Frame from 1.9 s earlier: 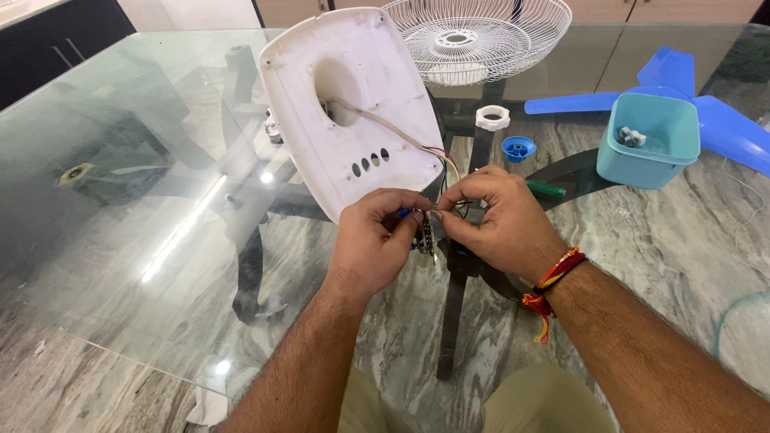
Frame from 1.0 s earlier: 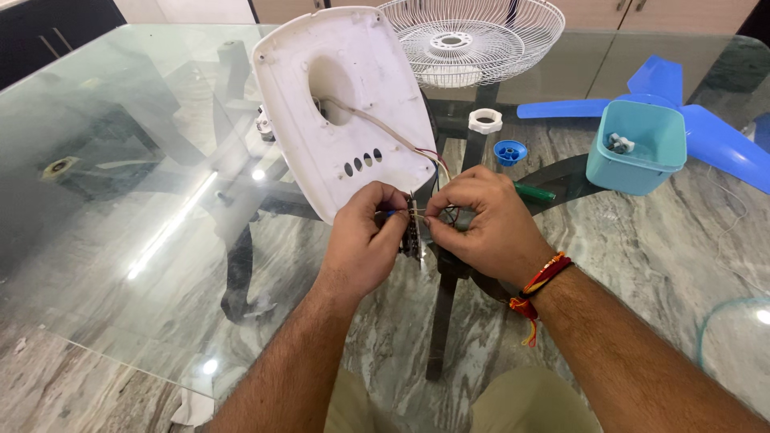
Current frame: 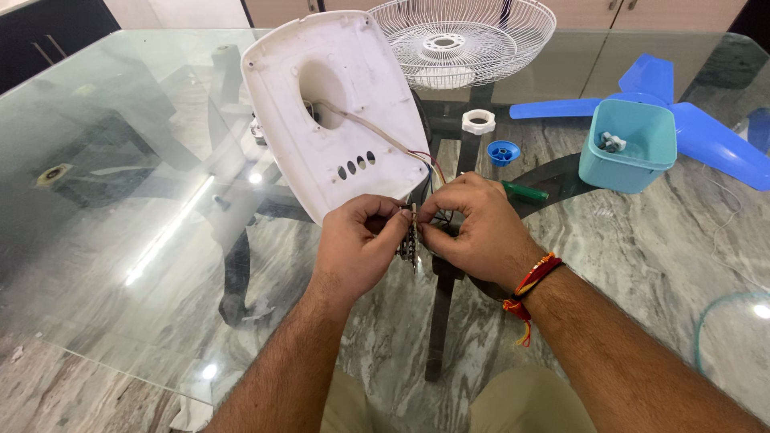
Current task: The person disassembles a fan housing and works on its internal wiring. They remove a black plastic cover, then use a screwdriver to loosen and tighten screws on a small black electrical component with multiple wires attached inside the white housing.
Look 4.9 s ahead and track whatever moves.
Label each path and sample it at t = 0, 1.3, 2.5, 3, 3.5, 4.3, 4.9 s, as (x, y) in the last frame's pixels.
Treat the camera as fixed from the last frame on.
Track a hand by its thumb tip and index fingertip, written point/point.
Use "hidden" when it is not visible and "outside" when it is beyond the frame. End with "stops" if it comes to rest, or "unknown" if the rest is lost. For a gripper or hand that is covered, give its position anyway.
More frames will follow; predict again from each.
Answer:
black switch block with blue buttons: (408, 233) (399, 223) (398, 217) (403, 222) (408, 232) stops
left hand: (406, 215)/(405, 216) (428, 248)/(411, 189) (430, 242)/(409, 183) (417, 222)/(409, 197) (405, 219)/(407, 211) (408, 215)/(408, 209) (391, 205)/(397, 198)
right hand: (426, 234)/(426, 226) (433, 220)/(427, 212) (424, 218)/(422, 200) (423, 219)/(423, 207) stops

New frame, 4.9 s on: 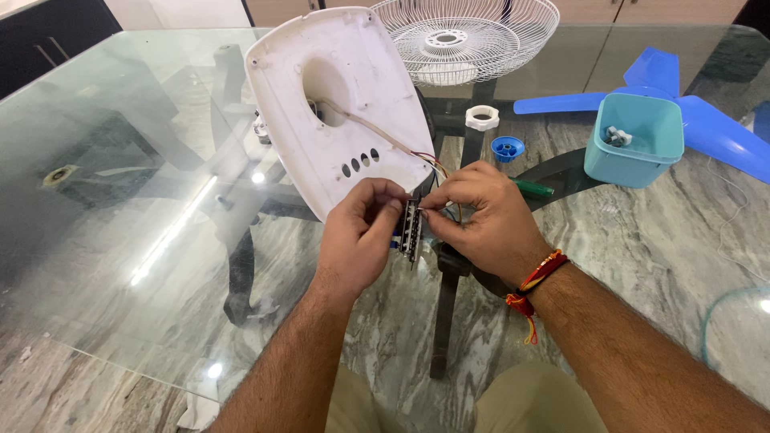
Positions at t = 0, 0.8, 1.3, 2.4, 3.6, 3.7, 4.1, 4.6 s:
black switch block with blue buttons: (408, 231) (410, 223) (394, 210) (392, 204) (393, 212) (396, 208) (416, 192) (416, 194)
left hand: (395, 203)/(401, 196) (433, 239)/(419, 188) (416, 224)/(403, 178) (395, 205)/(392, 166) (397, 231)/(402, 195) (400, 225)/(405, 187) (414, 210)/(437, 177) (419, 215)/(438, 181)
right hand: (431, 218)/(429, 208) (432, 215)/(430, 205) (462, 189)/(463, 181) (467, 211)/(472, 203) (443, 227)/(446, 216) (442, 212)/(448, 204) (455, 196)/(443, 179) (458, 189)/(443, 181)

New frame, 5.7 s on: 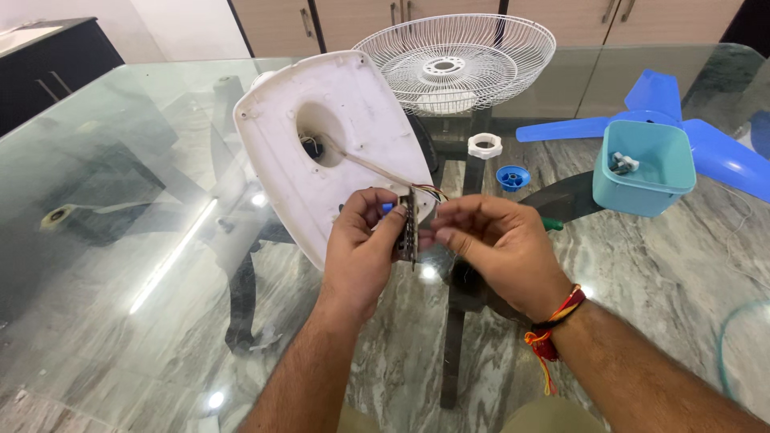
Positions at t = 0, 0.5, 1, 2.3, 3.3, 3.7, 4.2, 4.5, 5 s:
black switch block with blue buttons: (404, 225) (402, 219) (399, 219) (411, 233) (426, 289) stops
sleeved bundle of fan wires: (415, 188) (420, 187) (421, 187) (428, 187) (456, 190) (467, 207) (467, 193) (483, 194) (471, 204)
left hand: (397, 209)/(397, 199) (386, 202)/(385, 197) (376, 204)/(389, 193) (417, 228)/(435, 194) (458, 195)/(462, 187) (474, 211)/(489, 203) (475, 193)/(472, 189) (488, 192)/(480, 189) (473, 207)/(492, 187)
right hand: (441, 236)/(436, 212) (426, 266)/(431, 254) (471, 216)/(462, 208) (492, 231)/(461, 220) (501, 218)/(495, 207) (508, 205)/(493, 206) (493, 213)/(513, 214) (483, 216)/(477, 206) (488, 215)/(484, 208)

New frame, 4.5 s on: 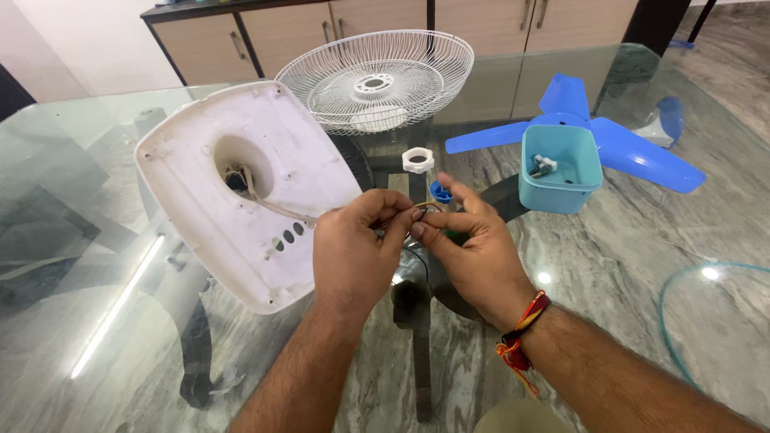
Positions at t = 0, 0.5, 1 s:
sleeved bundle of fan wires: (415, 208) (405, 219) (411, 229)
left hand: (414, 207)/(407, 205) (403, 223)/(418, 202) (408, 214)/(411, 201)
right hand: (416, 230)/(411, 220) (420, 229)/(418, 221) (427, 223)/(434, 200)

